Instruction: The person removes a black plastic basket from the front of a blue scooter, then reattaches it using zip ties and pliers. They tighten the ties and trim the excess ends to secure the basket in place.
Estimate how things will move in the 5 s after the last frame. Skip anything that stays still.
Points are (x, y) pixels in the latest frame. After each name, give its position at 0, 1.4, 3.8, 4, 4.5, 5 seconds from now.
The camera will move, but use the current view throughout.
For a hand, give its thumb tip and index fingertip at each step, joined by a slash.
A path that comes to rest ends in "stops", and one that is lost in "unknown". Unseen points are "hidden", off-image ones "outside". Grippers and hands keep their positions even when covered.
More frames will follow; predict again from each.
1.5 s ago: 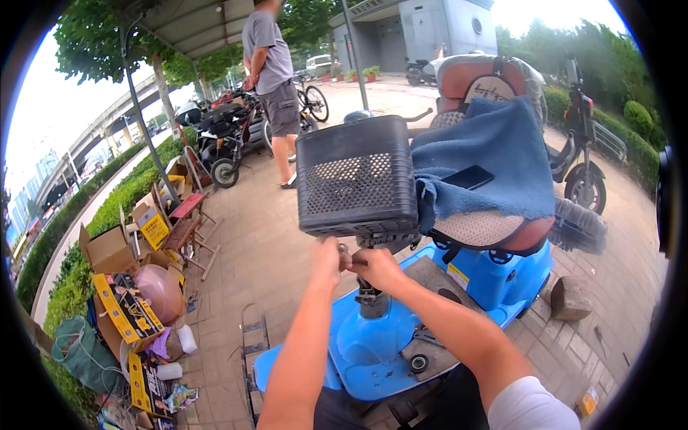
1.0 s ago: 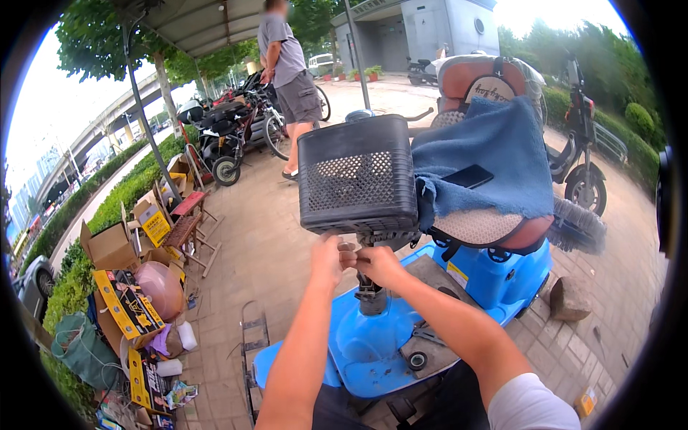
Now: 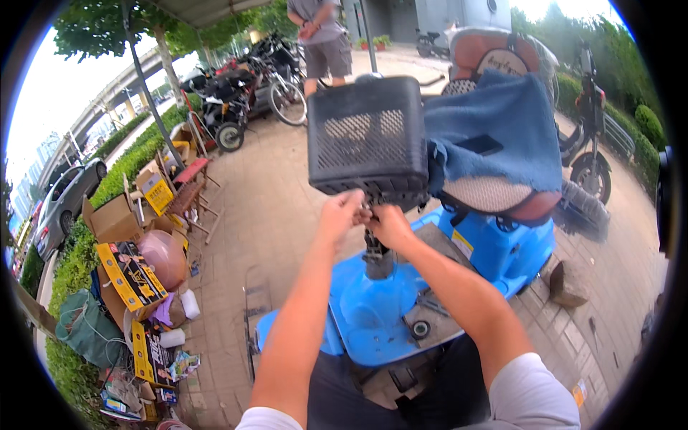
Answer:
black scooter steering column with handlebar: (373, 206) (374, 211) (367, 223) stops
left hand: (358, 193)/(366, 198) (387, 248)/(372, 236) (362, 203)/(367, 209) stops
right hand: (366, 218)/(371, 217) (394, 228)/(397, 234) (375, 205)/(373, 197) (376, 199)/(370, 192) (377, 198)/(372, 190) (413, 188)/(400, 184)

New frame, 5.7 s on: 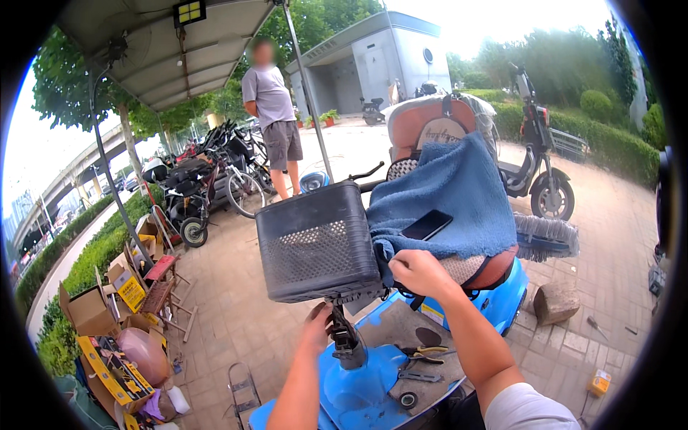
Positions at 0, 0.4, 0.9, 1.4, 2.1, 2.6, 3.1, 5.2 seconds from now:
black plastic mesh basket: (317, 242) (314, 248) (319, 251) (315, 261) (307, 281) (315, 292) (313, 292) (291, 322)
black scooter steering column with handlebar: (337, 311) (335, 311) (334, 315) (341, 329) (317, 196) (345, 198) (335, 201) (283, 217)
left hand: (327, 305)/(327, 303) (329, 303)/(330, 303) (320, 303)/(334, 304) (318, 302)/(335, 299) (195, 257)/(200, 239) unknown
right hand: (395, 265)/(395, 267) (321, 194)/(324, 186) (300, 189)/(317, 194) (301, 198)/(320, 208) (302, 239)/(320, 246) (294, 247)/(313, 246) (297, 246)/(315, 245) unknown

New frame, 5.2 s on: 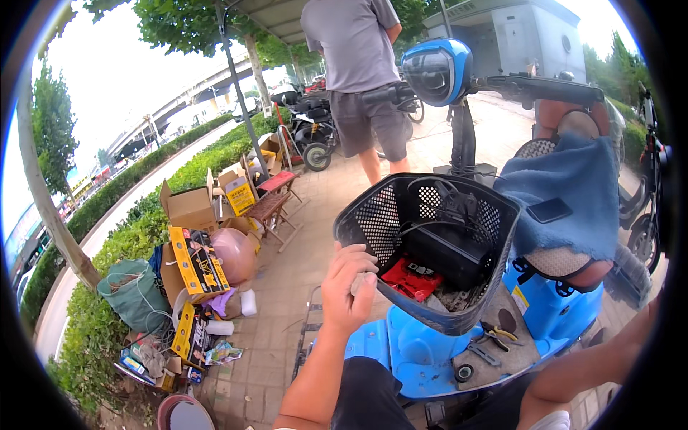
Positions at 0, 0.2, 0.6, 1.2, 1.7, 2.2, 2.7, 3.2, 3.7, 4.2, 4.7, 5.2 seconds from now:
black plastic mesh basket: (428, 247) (428, 248) (424, 246) (407, 239) (403, 240) (415, 240) (415, 242) (421, 238) (413, 233) (398, 228) (401, 232) (415, 224)
black scooter steering column with handlebar: (463, 145) (466, 146) (472, 144) (474, 169) (472, 188) hidden hidden hidden hidden (475, 205) (478, 196) (492, 210)
left hand: (375, 275)/(375, 271) (369, 262)/(370, 261) (347, 230)/(357, 232) (360, 236)/(376, 227) (379, 261)/(399, 252) (379, 257)/(402, 249) (379, 256)/(399, 247) (379, 254)/(400, 242) (372, 251)/(395, 240) (363, 239)/(387, 233) (354, 243)/(377, 237) (398, 254)/(342, 220)

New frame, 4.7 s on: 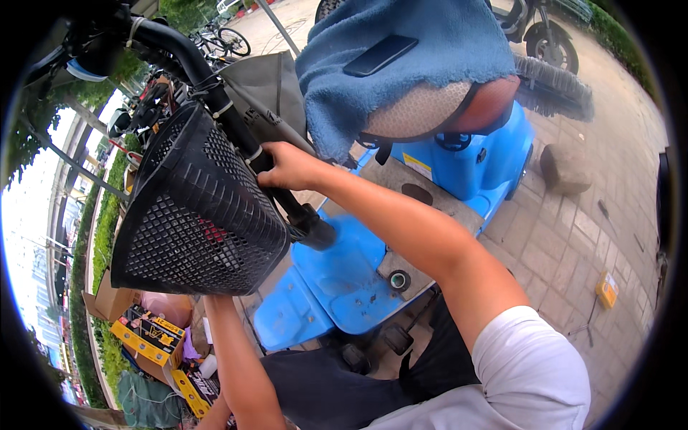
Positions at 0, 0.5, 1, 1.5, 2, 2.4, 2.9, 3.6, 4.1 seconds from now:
black plastic mesh basket: (199, 210) (190, 201) (179, 198) (182, 189) (188, 190) (190, 183) stops
black scooter steering column with handlebar: (228, 116) (235, 127) (223, 115) (216, 115) (183, 121) (205, 136) stops
left hand: (172, 253)/(196, 224) (193, 247)/(131, 255) (190, 251)/(125, 247) (182, 247)/(142, 240) (180, 230)/(172, 221) (211, 249)/(202, 244) (250, 251)/(249, 245) (264, 249)/(265, 244) (260, 248)/(261, 243)
right hand: (260, 181)/(260, 164) (260, 178)/(255, 161) (263, 182)/(255, 163) (247, 169)/(244, 148) (253, 177)/(248, 155) (322, 212)/(317, 199) (419, 205)/(424, 197) (426, 217)/(430, 200) (409, 221)/(422, 217)

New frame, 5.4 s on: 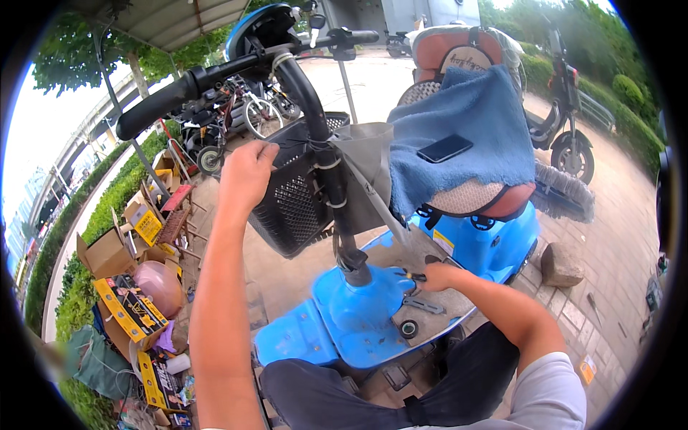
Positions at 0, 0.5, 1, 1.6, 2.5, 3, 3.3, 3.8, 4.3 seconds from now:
grey fabric bag: (368, 177) (368, 177) (368, 177) (368, 177) (368, 177) (366, 196) (372, 184) (379, 186) (376, 215)
thin wire tie: (312, 142) (310, 135) (286, 119) (307, 148) (314, 148) (334, 129) (349, 122) (333, 113) (340, 123)
yellow-handled pliers: (414, 277) (450, 292) stops
left hand: (275, 147)/(271, 152) (278, 123)/(275, 134) (291, 129)/(279, 125) (305, 113)/(298, 118) (292, 154)/(286, 158) (311, 125)/(292, 121) (287, 128)/(283, 135) (304, 99)/(309, 105) (326, 141)/(322, 133)
right hand: (421, 289)/(432, 283) (373, 199)/(377, 195) (291, 120)/(292, 117) (290, 176)/(291, 163) (326, 146)/(333, 139) (344, 125)/(349, 132) (357, 126)/(356, 135) (346, 125)/(348, 127) (344, 128)/(340, 132)

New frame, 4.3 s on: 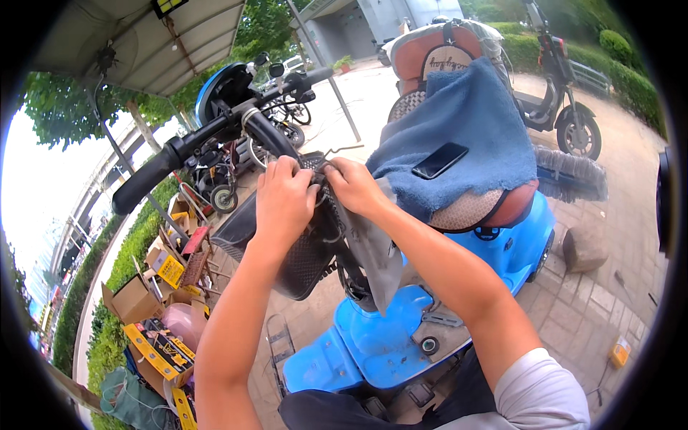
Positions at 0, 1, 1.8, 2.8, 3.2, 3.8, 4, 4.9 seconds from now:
grey fabric bag: (371, 247) (382, 236) (347, 251) (359, 230) (365, 250) (354, 244) (363, 234) (366, 236)
thin wire tie: (328, 157) (332, 158) (329, 182) (310, 199) (326, 192) (320, 184) (326, 184) (319, 189)
left hand: (309, 184)/(304, 177) (310, 197)/(300, 198) (314, 186)/(313, 178) (302, 205)/(295, 203) (316, 206)/(310, 207) (327, 204)/(325, 193) (325, 208)/(325, 202) (301, 212)/(295, 210)
right hand: (326, 166)/(325, 169) (332, 164)/(337, 168) (353, 205)/(348, 201) (349, 214)/(354, 192) (341, 203)/(356, 214) (316, 172)/(321, 175) (320, 168)/(329, 168) (342, 177)/(343, 169)

